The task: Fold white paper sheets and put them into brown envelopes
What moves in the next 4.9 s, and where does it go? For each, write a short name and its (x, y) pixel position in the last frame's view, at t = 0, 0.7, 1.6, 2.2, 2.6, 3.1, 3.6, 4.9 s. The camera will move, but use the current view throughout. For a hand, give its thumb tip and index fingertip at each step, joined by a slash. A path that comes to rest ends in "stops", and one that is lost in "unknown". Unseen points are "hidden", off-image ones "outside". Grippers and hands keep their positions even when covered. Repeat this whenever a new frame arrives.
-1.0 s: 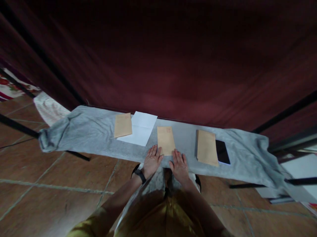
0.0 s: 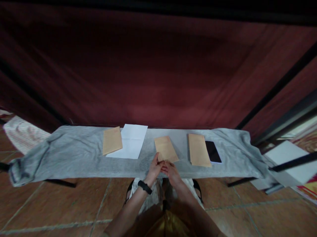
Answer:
left hand: (165, 160)/(160, 152) (165, 159)/(164, 151) (170, 148)/(170, 141) (171, 158)/(172, 151) (170, 167)/(170, 155) (168, 182)/(169, 165) (168, 182)/(170, 165) (166, 184)/(166, 167)
right hand: (167, 160)/(161, 164) (167, 172)/(166, 162) (167, 172)/(165, 161) (166, 173)/(166, 163) (167, 172)/(165, 163) (169, 165)/(166, 160) (161, 151)/(160, 145) (167, 171)/(165, 161)

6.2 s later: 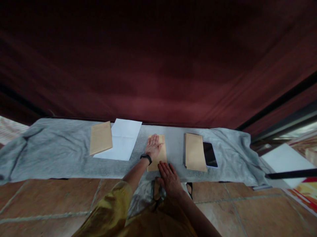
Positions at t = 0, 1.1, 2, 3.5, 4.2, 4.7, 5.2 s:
left hand: (161, 145)/(159, 135) (163, 173)/(165, 160) (156, 185)/(162, 171) (164, 155)/(164, 145) (163, 160)/(164, 151) (159, 169)/(161, 160) (152, 171)/(158, 167)

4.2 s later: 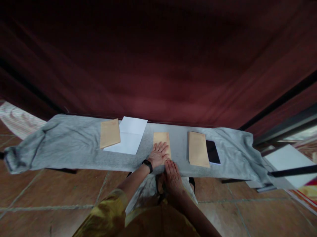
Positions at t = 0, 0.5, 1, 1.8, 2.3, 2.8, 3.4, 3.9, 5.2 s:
brown envelope: (162, 147) (162, 146) (162, 146) (200, 148) stops
white paper sheet: (129, 134) (129, 134) (129, 134) (129, 134) (129, 134) (127, 134) (150, 153) (155, 149) (156, 146)
left hand: (168, 155)/(169, 147) (163, 163)/(166, 155) (157, 164)/(163, 161) (159, 169)/(164, 164) (140, 155)/(138, 148) (130, 152)/(134, 149) (163, 173)/(167, 170) (136, 166)/(140, 156) (143, 148)/(141, 142)
right hand: (166, 175)/(166, 163) (166, 171)/(165, 162) (166, 167)/(164, 159) (202, 162)/(200, 164) (200, 167)/(198, 167) (200, 171)/(197, 168) (169, 169)/(163, 161) (170, 164)/(166, 161) (171, 150)/(172, 145)

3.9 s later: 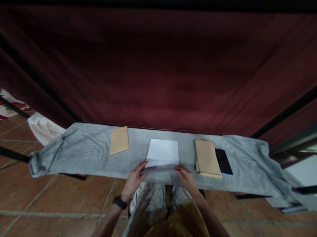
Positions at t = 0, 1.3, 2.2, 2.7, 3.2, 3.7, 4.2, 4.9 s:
left hand: (144, 174)/(147, 163) (151, 155)/(148, 149) (164, 161)/(166, 151) (156, 155)/(153, 147) (167, 153)/(165, 146) (159, 153)/(160, 146) (159, 152)/(156, 145) (154, 158)/(152, 150)
right hand: (178, 173)/(174, 170) (178, 158)/(179, 153) (163, 153)/(162, 148) (170, 156)/(173, 148) (172, 156)/(173, 148) (160, 153)/(161, 146) (170, 154)/(173, 147) (173, 160)/(175, 153)

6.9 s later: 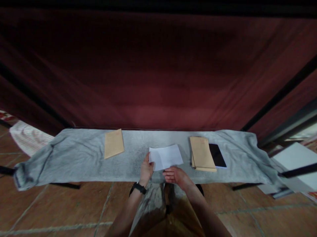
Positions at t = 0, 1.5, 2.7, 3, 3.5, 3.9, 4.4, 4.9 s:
left hand: (152, 162)/(150, 151) (169, 164)/(169, 155) (153, 158)/(150, 150) (153, 158)/(150, 150) (164, 164)/(162, 154) (159, 165)/(156, 156) (165, 155)/(165, 147) (164, 150)/(164, 147)
right hand: (170, 166)/(166, 171) (171, 159)/(173, 151) (173, 158)/(177, 150) (165, 166)/(166, 157) (172, 171)/(175, 161) stops

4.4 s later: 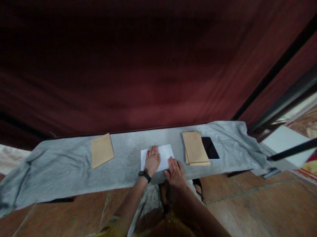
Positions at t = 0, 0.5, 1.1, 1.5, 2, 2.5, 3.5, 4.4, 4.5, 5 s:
left hand: (158, 155)/(157, 147) (157, 151)/(157, 147) (148, 153)/(147, 156) (146, 159)/(145, 156) (161, 157)/(161, 149) (147, 167)/(147, 158) (147, 177)/(151, 176) (146, 161)/(145, 152) (146, 161)/(147, 153) (154, 164)/(155, 154)
right hand: (166, 171)/(168, 160) (166, 171)/(168, 160) (167, 167)/(166, 158) (163, 171)/(160, 162) (162, 172)/(161, 163) (164, 180)/(161, 165) (169, 173)/(163, 165) (166, 160)/(167, 159) (167, 161)/(167, 158) (154, 161)/(155, 153)

